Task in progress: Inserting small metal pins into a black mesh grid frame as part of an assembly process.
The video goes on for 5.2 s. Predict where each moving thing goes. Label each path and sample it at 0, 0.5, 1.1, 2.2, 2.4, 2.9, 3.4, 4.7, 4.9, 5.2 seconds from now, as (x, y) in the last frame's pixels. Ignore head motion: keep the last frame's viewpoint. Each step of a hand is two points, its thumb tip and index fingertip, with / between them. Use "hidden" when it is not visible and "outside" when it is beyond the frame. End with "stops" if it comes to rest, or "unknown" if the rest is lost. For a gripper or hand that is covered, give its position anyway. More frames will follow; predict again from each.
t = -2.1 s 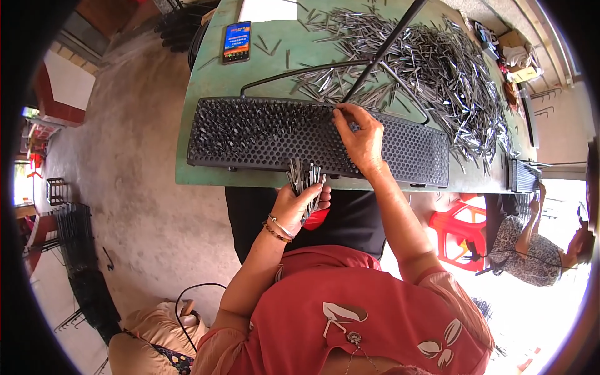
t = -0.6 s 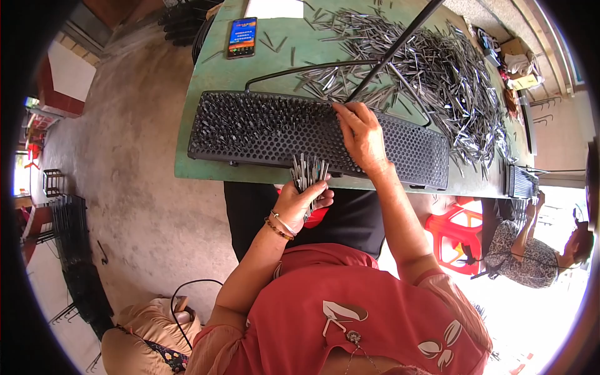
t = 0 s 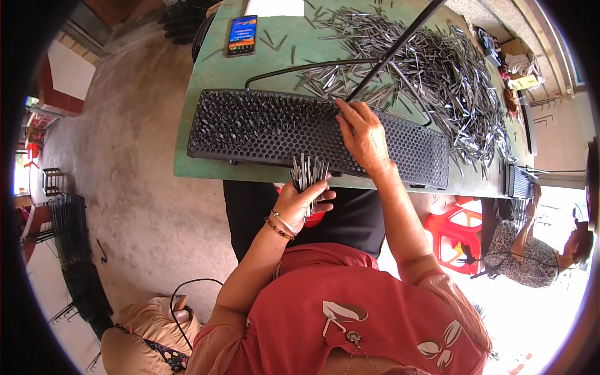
bundle of thin metal pins: (308, 177) (301, 172) (299, 175) (302, 174) (302, 173) (296, 172) stops
left hand: (323, 183)/(327, 177) (316, 175)/(320, 172) (316, 176)/(320, 177) (316, 180)/(321, 178) (315, 178)/(319, 176) (312, 173)/(318, 170) (305, 172)/(312, 172) stops
right hand: (343, 117)/(341, 104) (324, 156)/(323, 154) (332, 111)/(332, 103) (328, 118)/(331, 108) (325, 120)/(328, 110) (316, 156)/(317, 156) (331, 117)/(330, 112) (324, 137)/(327, 131) (315, 160)/(314, 156) (328, 120)/(329, 113)

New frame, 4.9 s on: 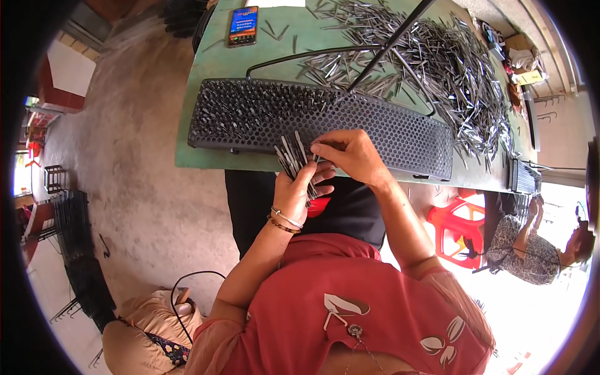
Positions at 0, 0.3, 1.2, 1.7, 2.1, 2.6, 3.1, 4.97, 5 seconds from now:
bundle of thin metal pins: (295, 161) (293, 161) (297, 163) (301, 161) (305, 163) (299, 163) (306, 163) (313, 163) (313, 163)
single thin metal pin: hidden hidden hidden (318, 142) (331, 143) (324, 146) (337, 146) hidden hidden
left hand: (311, 162)/(318, 158) (309, 165)/(315, 160) (313, 165)/(319, 166) (319, 166)/(325, 163) (323, 161)/(329, 161) (316, 162)/(322, 164) (323, 171)/(325, 176) (332, 167)/(336, 166) (332, 167)/(336, 167)
right hand: (317, 148)/(315, 144) (330, 108)/(331, 101) (323, 115)/(322, 101) (324, 148)/(325, 143) (335, 142)/(333, 142) (329, 144)/(326, 142) (349, 125)/(344, 126) (357, 94)/(356, 84) (357, 94)/(355, 84)

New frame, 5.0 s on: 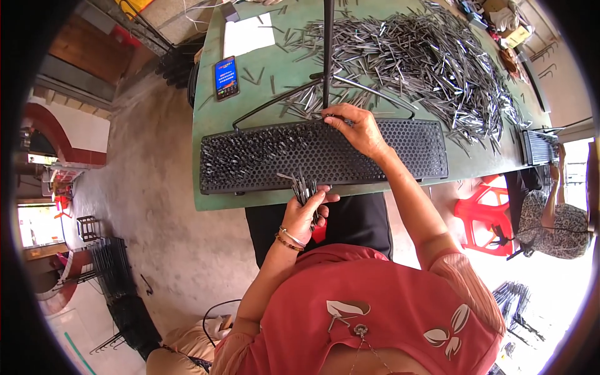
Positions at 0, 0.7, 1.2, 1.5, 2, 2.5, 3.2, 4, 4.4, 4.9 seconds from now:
bundle of thin metal pins: (305, 191) (306, 192) (302, 192) (300, 191) (303, 193) (302, 194) (285, 196) stops
left hand: (321, 192)/(327, 190) (321, 194)/(328, 191) (318, 192)/(327, 190) (314, 188)/(324, 187) (318, 191)/(328, 191) (314, 192)/(324, 192) (299, 196)/(308, 194) (294, 192)/(303, 192) stops
right hand: (328, 121)/(325, 112) (330, 124)/(327, 116) (314, 180)/(317, 182) (318, 173)/(321, 176) (331, 116)/(333, 111) (327, 119)/(328, 115) (318, 142)/(319, 134) (303, 163)/(305, 159) (300, 139)/(302, 135) (294, 152)/(294, 146)

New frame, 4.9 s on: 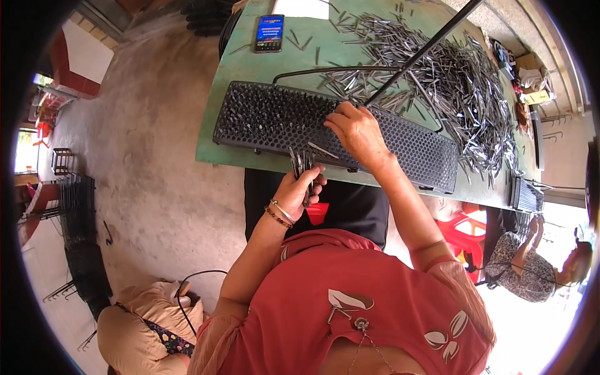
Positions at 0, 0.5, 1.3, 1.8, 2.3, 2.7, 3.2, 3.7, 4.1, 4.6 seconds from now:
bundle of thin metal pins: (302, 165) (295, 168) (320, 165) (320, 162) (321, 167) (319, 168) (314, 165) (314, 162) (310, 159) (312, 166)
left hand: (316, 169)/(322, 171) (308, 172)/(314, 175) (328, 168)/(335, 172) (328, 168)/(333, 174) (332, 174)/(331, 183) (329, 172)/(331, 180) (323, 168)/(328, 176) (323, 167)/(328, 174) (319, 160)/(329, 165) (322, 167)/(327, 171)
right hand: (331, 125)/(333, 120) (320, 162)/(321, 155) (363, 114)/(367, 99) (356, 121)/(358, 110) (335, 128)/(334, 127) (322, 116)/(325, 110) (317, 119)/(320, 112) (321, 119)/(323, 111) (330, 149)/(329, 147) (330, 123)/(330, 113)

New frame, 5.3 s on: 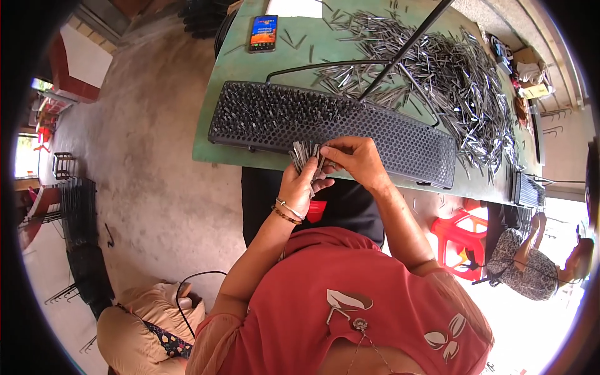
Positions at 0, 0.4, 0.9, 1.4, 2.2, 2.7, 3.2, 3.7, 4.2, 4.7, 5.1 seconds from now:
bundle of thin metal pins: (306, 159) (305, 160) (310, 161) (313, 162) (316, 164) (320, 166) (314, 159) (304, 162) (301, 162) stops
left hand: (315, 158)/(324, 156) (313, 159)/(321, 158) (321, 163)/(327, 160) (320, 166)/(326, 165) (322, 168)/(327, 168) (326, 170)/(331, 174) (314, 167)/(321, 174) (307, 163)/(315, 165) stops
right hand: (325, 152)/(325, 151) (338, 129)/(338, 121) (334, 151)/(331, 138) (342, 185)/(332, 177) (329, 125)/(329, 114) (321, 146)/(321, 144) (324, 128)/(322, 130) (318, 145)/(319, 144) (322, 144)/(323, 140) (310, 112)/(310, 105) (304, 126)/(303, 117)

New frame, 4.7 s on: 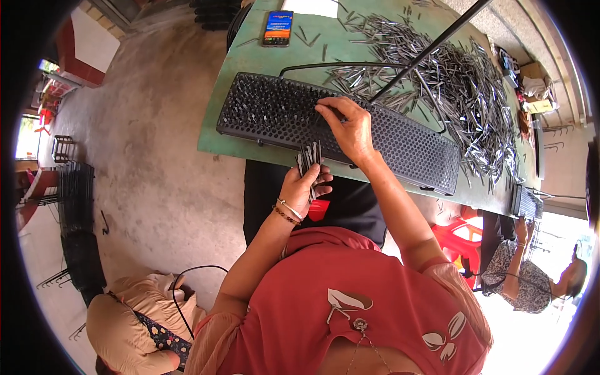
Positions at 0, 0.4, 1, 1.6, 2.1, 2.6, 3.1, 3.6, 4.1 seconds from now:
right hand: (322, 110)/(322, 103) (315, 123)/(315, 114) (328, 123)/(330, 116) (323, 122)/(324, 111) (321, 138)/(324, 130) (330, 134)/(332, 130) (333, 120)/(335, 113) stops

